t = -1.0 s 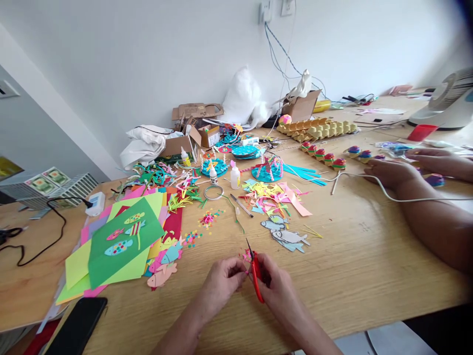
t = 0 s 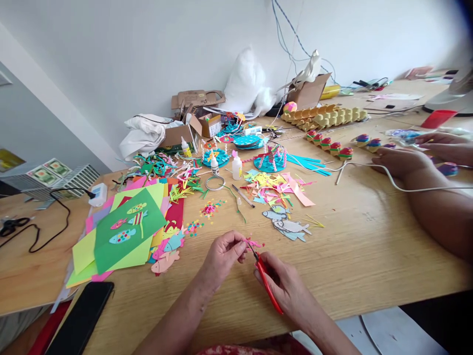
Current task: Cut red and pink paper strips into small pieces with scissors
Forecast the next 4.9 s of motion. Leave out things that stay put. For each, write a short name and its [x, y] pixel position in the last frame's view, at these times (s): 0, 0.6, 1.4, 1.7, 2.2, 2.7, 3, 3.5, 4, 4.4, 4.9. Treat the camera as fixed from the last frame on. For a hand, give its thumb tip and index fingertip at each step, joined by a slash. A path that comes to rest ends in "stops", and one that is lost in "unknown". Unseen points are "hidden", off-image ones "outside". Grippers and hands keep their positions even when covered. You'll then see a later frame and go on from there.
red-handled scissors: [264, 275] [265, 276] [266, 278] [269, 279] [254, 252] [266, 243] [263, 254] [263, 275] [264, 276] stops
left hand: [249, 243]/[249, 248] [250, 247]/[251, 252] [245, 245]/[244, 248] [247, 244]/[244, 249] [248, 256]/[253, 258] [252, 252]/[253, 254] [251, 246]/[250, 252] [247, 244]/[246, 249] [247, 245]/[247, 251] [244, 245]/[243, 249] [241, 243]/[240, 248]
right hand: [257, 268]/[260, 277] [259, 267]/[262, 277] [259, 270]/[263, 282] [259, 269]/[264, 280] [254, 254]/[251, 250] [253, 248]/[259, 245] [253, 253]/[257, 254] [255, 265]/[261, 277] [256, 267]/[263, 280] [257, 269]/[264, 283] [258, 270]/[266, 285]

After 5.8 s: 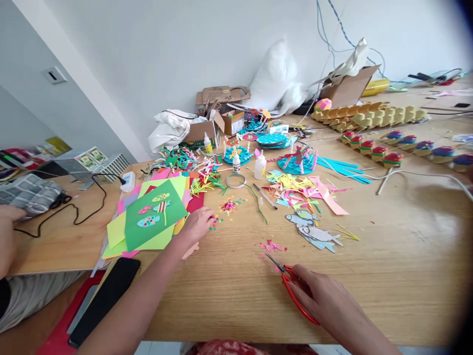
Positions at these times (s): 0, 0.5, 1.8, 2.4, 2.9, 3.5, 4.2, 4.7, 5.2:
red-handled scissors: [293, 286] [282, 290] [261, 276] stops
left hand: [213, 219]/[214, 224] [212, 219]/[215, 223] [240, 237]/[239, 246] stops
right hand: [287, 277]/[295, 291] [281, 289]/[278, 287] [310, 192]/[310, 188] [304, 186]/[304, 183] [314, 172]/[313, 172] [286, 179]/[285, 176] unknown

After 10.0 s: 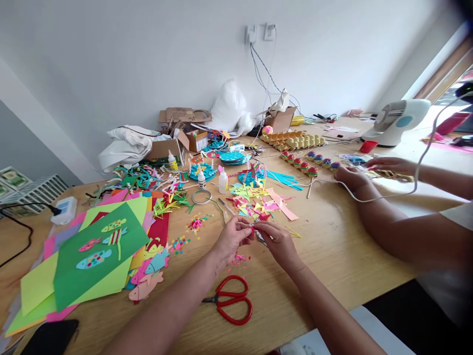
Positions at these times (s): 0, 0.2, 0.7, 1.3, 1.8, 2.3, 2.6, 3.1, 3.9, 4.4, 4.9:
red-handled scissors: [230, 300] [230, 300] [230, 300] [230, 300] [230, 300] [230, 300] [226, 300] [264, 295] [247, 289] [247, 289] [255, 284]
red paper scrap with thin tail: [251, 233] [253, 231] [270, 234] [243, 236] [229, 238] [219, 245] [217, 246] [212, 243] [232, 249] [232, 254] [228, 256]
long red paper strip: [257, 229] [262, 228] [285, 239] [263, 236] [275, 249] [278, 253] stops
left hand: [254, 229]/[248, 224] [257, 233]/[252, 228] [265, 227]/[268, 227] [246, 236]/[245, 235] [232, 237]/[230, 237] [222, 242]/[222, 242] [220, 242]/[219, 246] [213, 244]/[210, 244] [232, 251]/[229, 251] [234, 254]/[231, 255] [233, 258]/[229, 258]
right hand: [260, 229]/[253, 227] [271, 231]/[263, 227] [292, 227]/[289, 239] [276, 232]/[278, 248] [288, 247]/[283, 247] [274, 247]/[272, 249] [238, 297]/[231, 300] [258, 302]/[256, 302] [239, 280]/[243, 296] [239, 278]/[239, 294] [244, 274]/[248, 289]

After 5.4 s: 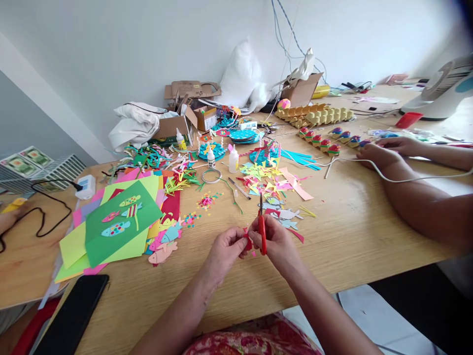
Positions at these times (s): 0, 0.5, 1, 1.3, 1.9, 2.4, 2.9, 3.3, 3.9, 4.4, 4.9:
red-handled scissors: [262, 227] [263, 265] [265, 264] [264, 263] [264, 264] [270, 254] [253, 232] [249, 272] [240, 276] [234, 282] [236, 284]
red paper scrap with thin tail: [248, 241] [244, 232] [250, 239] [247, 237] [251, 238] [246, 233] [240, 240] [223, 235] [225, 242] [219, 254] [215, 244]
left hand: [254, 239]/[252, 244] [246, 230]/[246, 236] [253, 237]/[254, 242] [249, 236]/[249, 241] [254, 237]/[255, 242] [248, 236]/[245, 240] [241, 242]/[241, 244] [225, 238]/[226, 243] [226, 246]/[227, 252] [219, 250]/[222, 253] [215, 243]/[215, 247]
right hand: [248, 230]/[256, 230] [255, 257]/[259, 272] [257, 257]/[254, 269] [256, 257]/[256, 271] [257, 255]/[249, 261] [257, 250]/[261, 257] [240, 235]/[248, 232] [241, 262]/[250, 275] [235, 265]/[241, 280] [232, 273]/[238, 289] [234, 275]/[241, 286]

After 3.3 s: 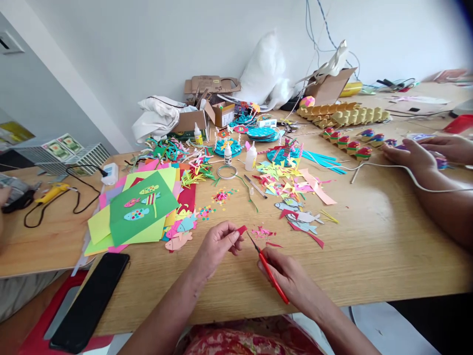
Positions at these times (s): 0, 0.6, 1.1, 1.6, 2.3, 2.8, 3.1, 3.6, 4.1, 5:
red-handled scissors: [268, 268] [259, 272] [252, 277] [254, 279] [273, 231] [279, 253] [278, 259] [278, 258] stops
red paper scrap with thin tail: [241, 230] [242, 237] [234, 248] [230, 238] [258, 236] [257, 224] [262, 223] stops
left hand: [243, 233]/[243, 238] [244, 241]/[244, 247] [236, 244]/[237, 248] [231, 237]/[230, 241] [261, 239]/[259, 237] [259, 225]/[258, 229] [263, 223]/[264, 228] [268, 228]/[267, 232] [265, 226]/[264, 231] [263, 223]/[259, 227]
right hand: [258, 258]/[266, 273] [250, 261]/[256, 276] [247, 268]/[252, 285] [249, 270]/[255, 282] [259, 235]/[263, 232] [270, 245]/[273, 253] [269, 249]/[273, 260] [270, 247]/[272, 257] [271, 250]/[279, 265] [273, 252]/[281, 267]

